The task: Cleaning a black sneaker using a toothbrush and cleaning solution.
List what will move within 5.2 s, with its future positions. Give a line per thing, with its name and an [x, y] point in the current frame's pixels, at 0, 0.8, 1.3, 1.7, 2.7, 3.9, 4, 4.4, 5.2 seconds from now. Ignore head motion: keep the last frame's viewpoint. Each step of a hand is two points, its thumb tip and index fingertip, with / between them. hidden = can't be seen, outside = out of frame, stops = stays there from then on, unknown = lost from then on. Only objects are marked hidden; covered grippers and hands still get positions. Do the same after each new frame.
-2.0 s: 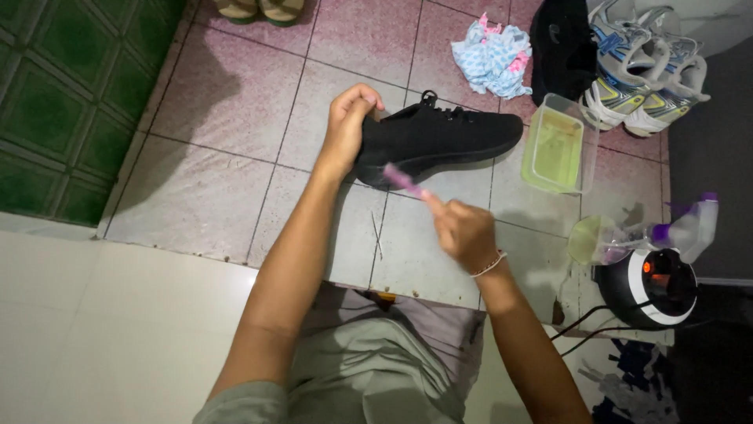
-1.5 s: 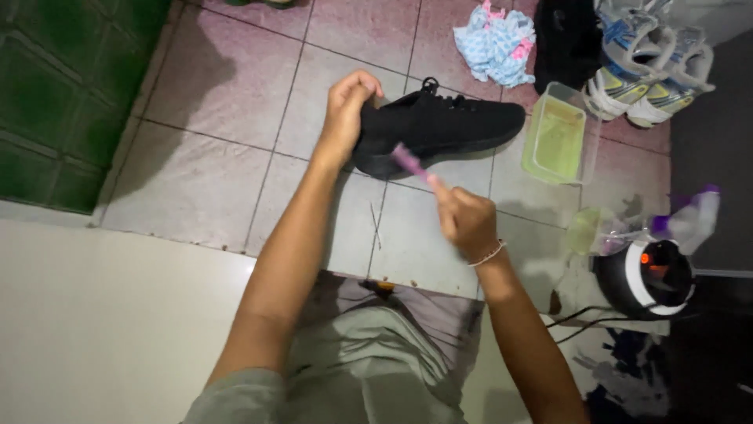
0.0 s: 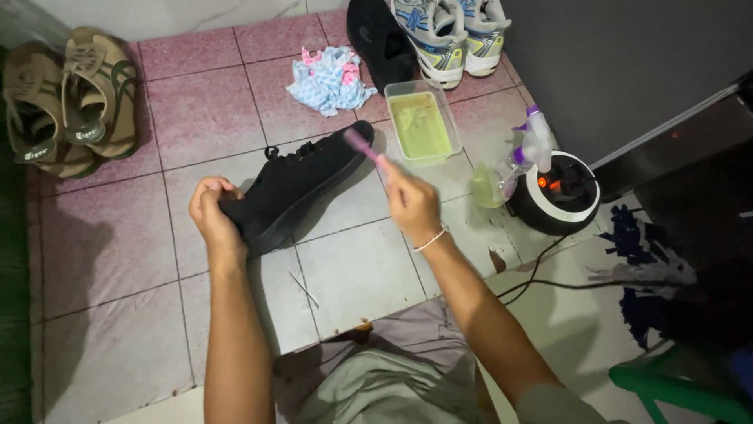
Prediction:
pink toothbrush: [375, 157] [359, 173] [429, 151] [433, 148] [422, 145] [363, 175] [362, 175] [361, 178] [370, 172]
right hand: [390, 184]/[378, 164] [385, 190]/[370, 173] [434, 174]/[434, 149] [432, 174]/[433, 149] [432, 170]/[425, 148] [380, 193]/[366, 172] [381, 192]/[366, 171] [380, 196]/[366, 175] [391, 189]/[379, 169]

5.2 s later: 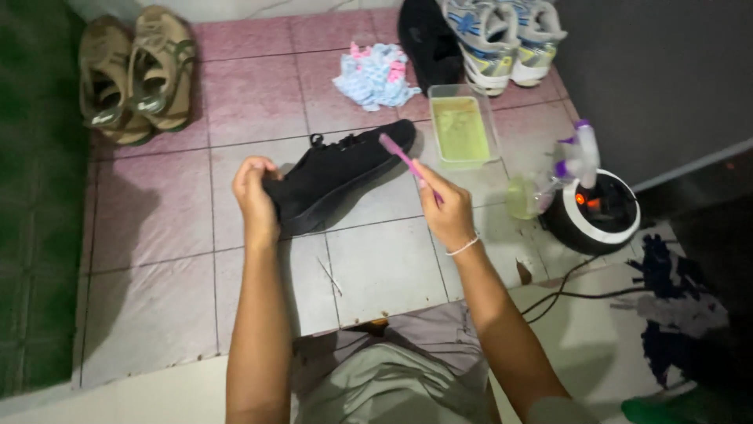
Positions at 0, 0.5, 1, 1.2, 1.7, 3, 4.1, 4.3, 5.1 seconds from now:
black lace-up sneaker: [338, 174] [334, 174] [335, 173] [336, 176] [339, 179] [349, 180] [352, 190] stops
pink toothbrush: [409, 164] [462, 139] [469, 141] [455, 147] [462, 146] [470, 151] [453, 152] [457, 154] [451, 154]
left hand: [262, 163]/[274, 170] [256, 165]/[267, 171] [259, 166]/[269, 172] [261, 166]/[271, 173] [264, 169]/[272, 176] [274, 171]/[284, 180] [282, 174]/[292, 183] [282, 174]/[292, 183] [288, 177]/[296, 186]
right hand: [428, 183]/[419, 162] [463, 168]/[463, 144] [472, 170]/[469, 144] [463, 170]/[459, 147] [466, 170]/[462, 149] [477, 175]/[475, 149] [459, 176]/[457, 155] stops

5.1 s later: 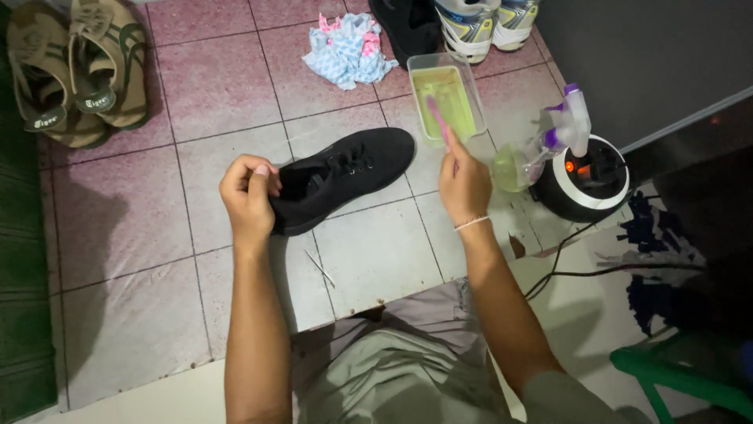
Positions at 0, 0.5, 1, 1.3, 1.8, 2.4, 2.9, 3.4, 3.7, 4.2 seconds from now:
pink toothbrush: [441, 127] [411, 165] [408, 176] [409, 177] [414, 173] [459, 136] [464, 133] [454, 138] [392, 145] [346, 170]
left hand: [265, 165]/[275, 174] [262, 163]/[274, 172] [262, 162]/[273, 171] [262, 163]/[274, 172] [265, 164]/[275, 174] outside/[628, 390] outside [297, 228]/[305, 221] [306, 198]/[280, 193] [255, 131]/[263, 177]
right hand: [452, 151]/[447, 126] [434, 183]/[421, 161] [433, 196]/[418, 172] [432, 196]/[418, 173] [436, 194]/[423, 171] [467, 155]/[462, 130] [469, 157]/[468, 131] [462, 157]/[458, 132] [402, 159]/[391, 137] [368, 187]/[348, 169]

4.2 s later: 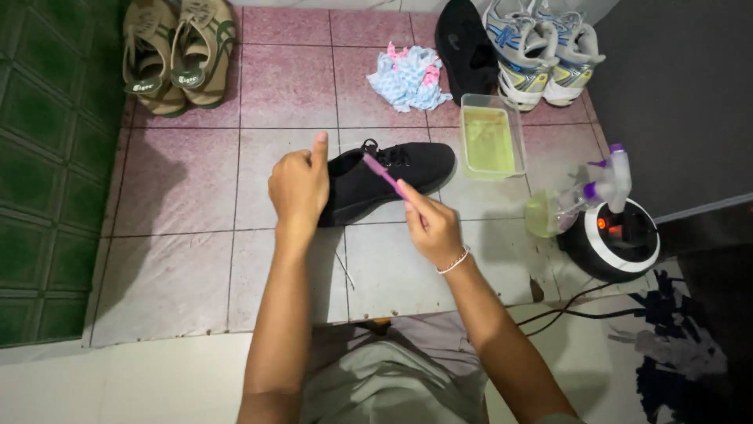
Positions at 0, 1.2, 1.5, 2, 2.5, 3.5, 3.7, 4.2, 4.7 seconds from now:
black lace-up sneaker: [381, 179] [360, 168] [357, 168] [362, 171] [361, 167] [363, 169] [368, 172] [376, 180] [379, 184]
pink toothbrush: [394, 185] [363, 208] [350, 221] [378, 191] [416, 154] [499, 164] [499, 165] [496, 162] [492, 164]
left hand: [324, 136]/[318, 179] [270, 154]/[296, 189] [264, 155]/[294, 192] [264, 156]/[295, 193] [269, 148]/[295, 186] [273, 149]/[298, 188] [282, 150]/[304, 189] [317, 162]/[325, 198] [324, 165]/[329, 200]
right hand: [410, 205]/[397, 185] [388, 220]/[372, 207] [381, 224]/[365, 216] [394, 209]/[380, 193] [427, 187]/[420, 165] [496, 183]/[502, 165] [494, 182]/[501, 164] [493, 182]/[497, 163] [490, 183]/[494, 162]

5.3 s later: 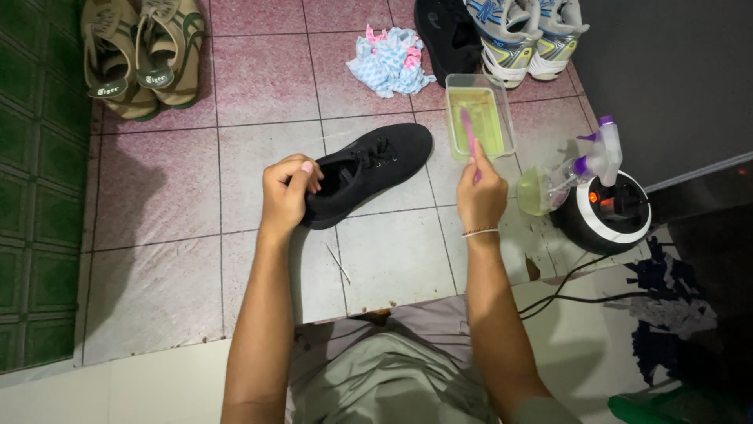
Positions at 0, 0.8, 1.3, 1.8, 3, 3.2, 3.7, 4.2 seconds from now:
pink toothbrush: [472, 141] [478, 140] [468, 138] [476, 137] [487, 144] [489, 142] [491, 146] [480, 143]
left hand: [312, 163]/[315, 195] [312, 162]/[315, 195] [301, 165]/[307, 191] [304, 167]/[310, 191] [301, 163]/[309, 186] [300, 163]/[309, 187] [314, 184]/[298, 146] [311, 211]/[311, 163]
right hand: [471, 164]/[473, 141] [475, 162]/[479, 141] [466, 163]/[469, 142] [476, 159]/[477, 140] [484, 164]/[488, 140] [485, 165]/[489, 142] [487, 168]/[494, 145] [478, 165]/[482, 140]

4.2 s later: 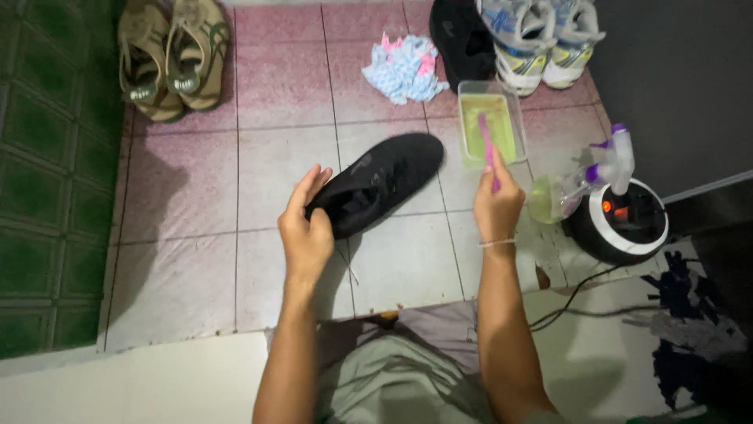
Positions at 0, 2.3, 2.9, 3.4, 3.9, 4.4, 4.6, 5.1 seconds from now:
black lace-up sneaker: [376, 183] [378, 177] [378, 178] [356, 171] [357, 169] [359, 165] stops
pink toothbrush: [488, 150] [448, 151] [465, 149] [496, 143] [395, 157] [403, 149] [392, 167] [390, 159]
right hand: [487, 171]/[491, 147] [449, 164]/[447, 149] [459, 162]/[457, 136] [491, 171]/[487, 143] [415, 185]/[398, 167] [420, 180]/[406, 159] [411, 188]/[396, 170] [411, 181]/[399, 162]

